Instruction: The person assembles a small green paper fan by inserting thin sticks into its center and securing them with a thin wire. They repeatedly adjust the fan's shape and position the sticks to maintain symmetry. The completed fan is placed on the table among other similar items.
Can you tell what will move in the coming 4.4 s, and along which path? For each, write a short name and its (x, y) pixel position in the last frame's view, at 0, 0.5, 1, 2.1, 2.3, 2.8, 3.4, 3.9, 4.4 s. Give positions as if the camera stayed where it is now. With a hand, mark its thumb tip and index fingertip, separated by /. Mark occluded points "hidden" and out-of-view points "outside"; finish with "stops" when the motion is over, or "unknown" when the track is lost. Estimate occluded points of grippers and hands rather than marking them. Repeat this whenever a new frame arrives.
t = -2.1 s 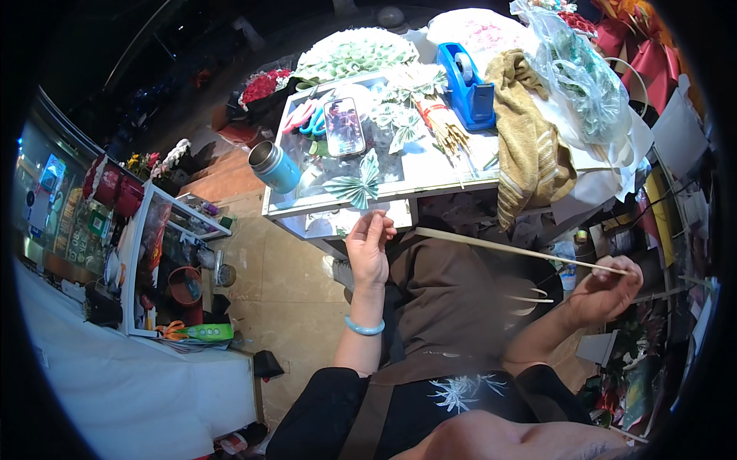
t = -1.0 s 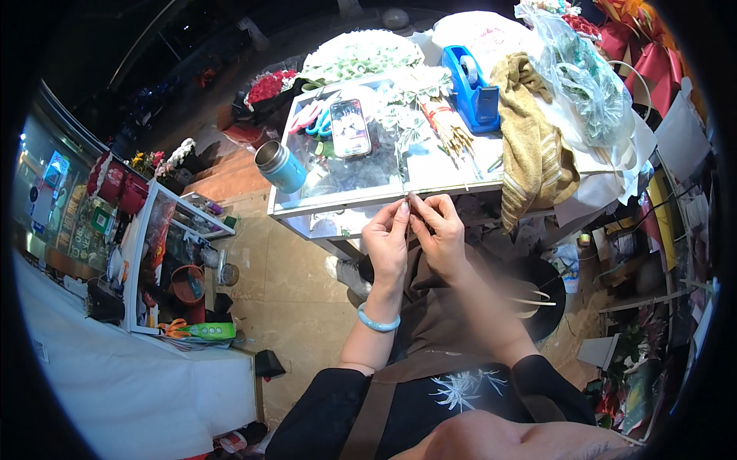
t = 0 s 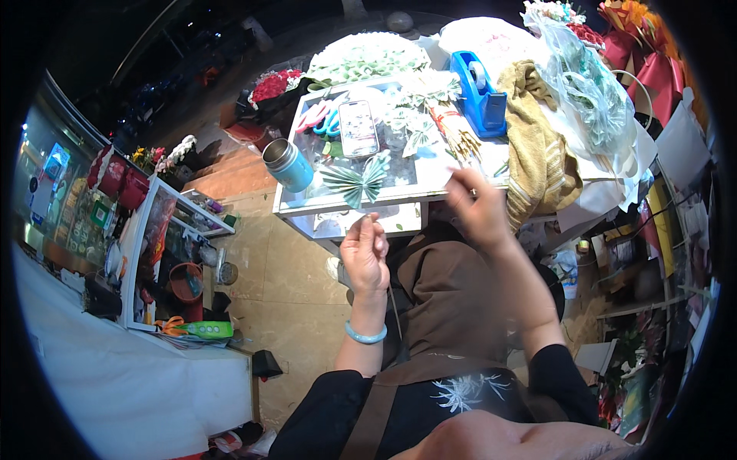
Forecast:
green pleated paper butterfly fan: (360, 184) (349, 185) (363, 177) (405, 184) (408, 187) (422, 185) (439, 180) (452, 181) (444, 165)
thin bamboo stick: (388, 282) (381, 281) (388, 277) (400, 278) (401, 280) (403, 274) (412, 264) (418, 257) (419, 250)
left hand: (365, 222)/(374, 217) (356, 225)/(361, 213) (368, 220)/(371, 215) (392, 222)/(397, 211) (390, 222)/(397, 216) (402, 218)/(411, 215) (417, 229)/(425, 234) (422, 226)/(426, 228) (424, 220)/(425, 219)
right hand: (451, 189)/(451, 172) (480, 80)/(479, 79) (506, 106)/(505, 98) (403, 214)/(413, 218) (405, 217)/(412, 219) (418, 222)/(411, 215) (432, 221)/(425, 212) (433, 212)/(427, 209) (434, 208)/(428, 205)

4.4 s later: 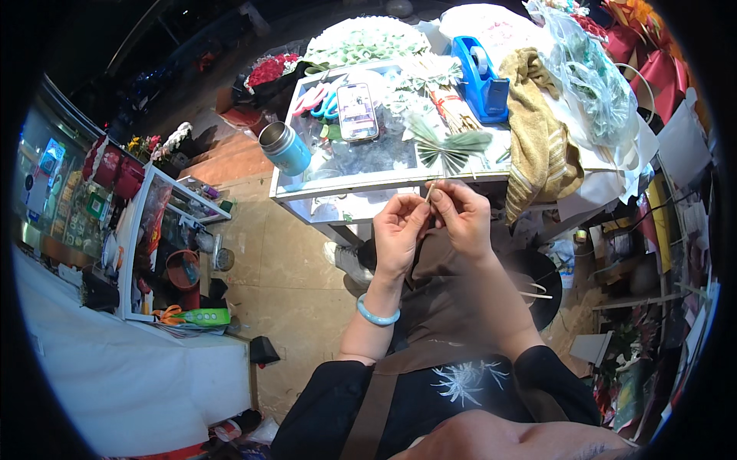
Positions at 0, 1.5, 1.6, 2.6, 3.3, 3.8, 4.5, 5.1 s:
green pleated paper butterfly fan: (446, 149) (462, 146) (458, 142) (460, 135) (451, 132) (490, 146) (481, 130) (443, 141)
thin bamboo stick: (419, 236) (432, 236) (430, 239) (426, 235) (431, 242) (441, 223) (444, 226) (433, 232)
left hand: (425, 205)/(425, 204) (439, 214)/(443, 214) (438, 211)/(442, 211) (427, 206)/(434, 208) (429, 212)/(440, 223) (425, 191)/(431, 191) (378, 104)/(378, 95) (448, 179)/(452, 181)
right hand: (435, 192)/(429, 190) (447, 199)/(442, 200) (447, 198)/(443, 200) (440, 200)/(434, 199) (441, 205)/(439, 209) (454, 191)/(455, 201) (457, 196)/(447, 203) (440, 204)/(435, 213)

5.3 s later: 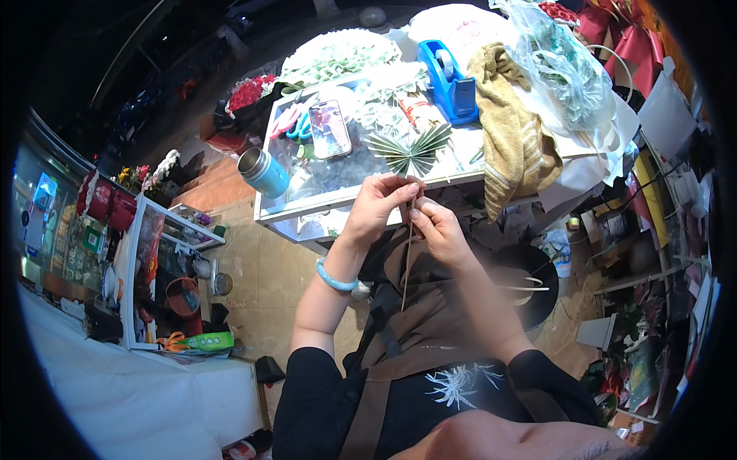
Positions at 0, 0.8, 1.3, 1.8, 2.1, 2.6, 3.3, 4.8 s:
green pleated paper butterfly fan: (409, 153) (420, 160) (421, 158) (459, 160) (465, 169) (464, 161) (418, 155) (601, 221)
thin bamboo stick: (410, 239) (409, 244) (410, 245) (416, 231) (423, 229) (429, 235) (415, 251) (560, 275)
left hand: (413, 187)/(419, 190) (415, 183)/(418, 177) (417, 182)/(421, 173) (432, 197)/(435, 190) (437, 202)/(437, 198) (442, 201)/(441, 196) (418, 189)/(418, 195) (409, 201)/(387, 180)
right hand: (413, 215)/(408, 226) (411, 222)/(406, 231) (415, 218)/(408, 225) (425, 213)/(418, 207) (428, 215)/(423, 207) (436, 216)/(434, 214) (425, 217)/(421, 212) (581, 236)/(579, 235)

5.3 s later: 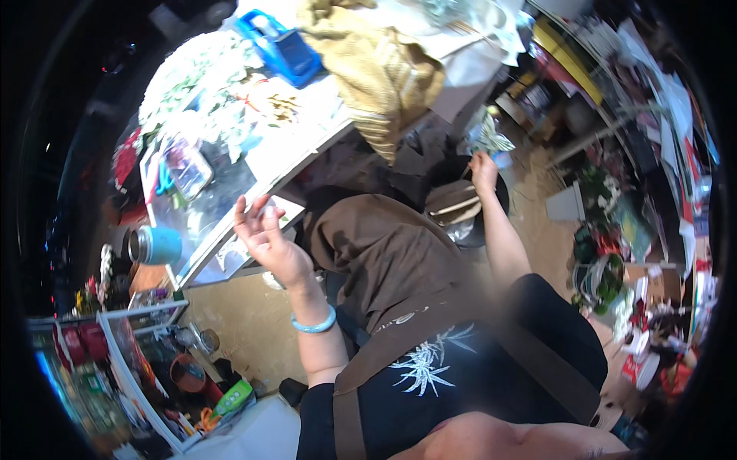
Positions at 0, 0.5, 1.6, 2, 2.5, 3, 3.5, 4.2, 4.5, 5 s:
green pleated paper butterfly fan: hidden hidden hidden hidden (261, 115) (277, 155) (289, 185) (285, 191) (282, 194) (277, 200)
left hand: (270, 210)/(246, 198) (280, 207)/(257, 193) (299, 206)/(288, 193) (299, 215)/(293, 203) (295, 199)/(299, 184) (269, 178)/(285, 166) (288, 177)/(293, 168) (299, 194)/(307, 187) (293, 200)/(300, 196) (287, 205)/(289, 200)
right hand: (475, 156)/(474, 156) (476, 157)/(475, 155) (412, 128)/(412, 123) (260, 117)/(245, 102) (273, 128)/(270, 124) (295, 152)/(296, 147) (311, 189)/(308, 182) (315, 202)/(311, 194) (312, 214)/(309, 207) (318, 232)/(315, 230)

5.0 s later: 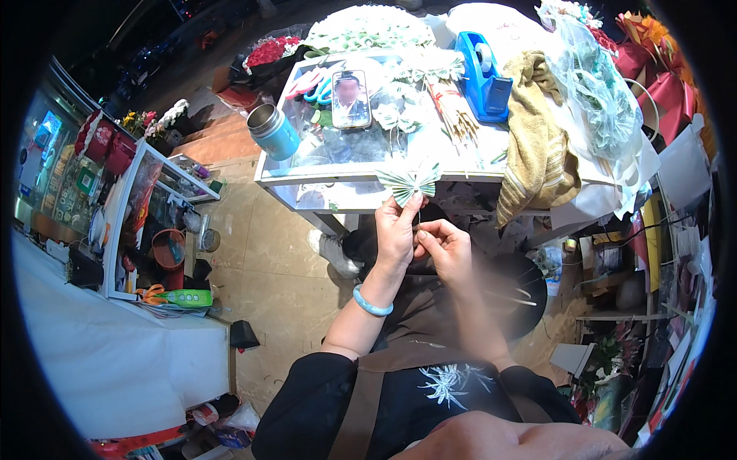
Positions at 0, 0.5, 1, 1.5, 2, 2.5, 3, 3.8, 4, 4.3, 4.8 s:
green pleated paper butterfly fan: (411, 185) (411, 186) (421, 191) (414, 180) (417, 184) (424, 191) (431, 199) (441, 201) (442, 201) stops
left hand: (418, 196)/(421, 194) (417, 197)/(421, 195) (423, 202)/(426, 199) (405, 191)/(410, 190) (408, 196)/(418, 208) (413, 198)/(420, 209) (413, 200)/(425, 198) (422, 205)/(429, 208) stops
right hand: (421, 233)/(418, 230) (422, 243)/(416, 242) (441, 204)/(438, 197) (430, 199)/(429, 196) (419, 204)/(420, 212) (418, 212)/(415, 212) (445, 233)/(439, 169) (460, 227)/(462, 149) (462, 225)/(466, 148) (465, 227)/(463, 148) (460, 222)/(475, 147)

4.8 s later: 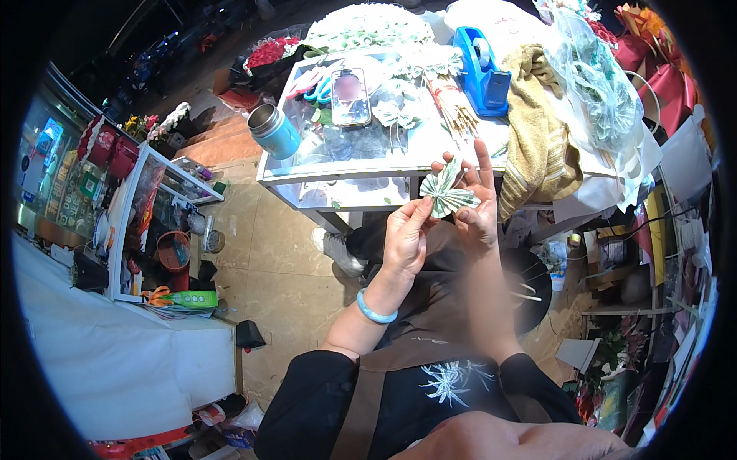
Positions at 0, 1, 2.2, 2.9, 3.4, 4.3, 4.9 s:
green pleated paper butterfly fan: (446, 192) (452, 185) (465, 187) (431, 195) (427, 198) (425, 201) (424, 194)
left hand: (424, 200)/(432, 201) (450, 215)/(428, 182) (433, 206)/(434, 191) (422, 199)/(417, 188) (423, 201)/(423, 195) stops
right hand: (461, 217)/(474, 141) (473, 205)/(475, 138) (494, 203)/(480, 139) (443, 193)/(440, 183) (434, 198)/(434, 193) (431, 204)/(430, 197) (434, 200)/(439, 189)

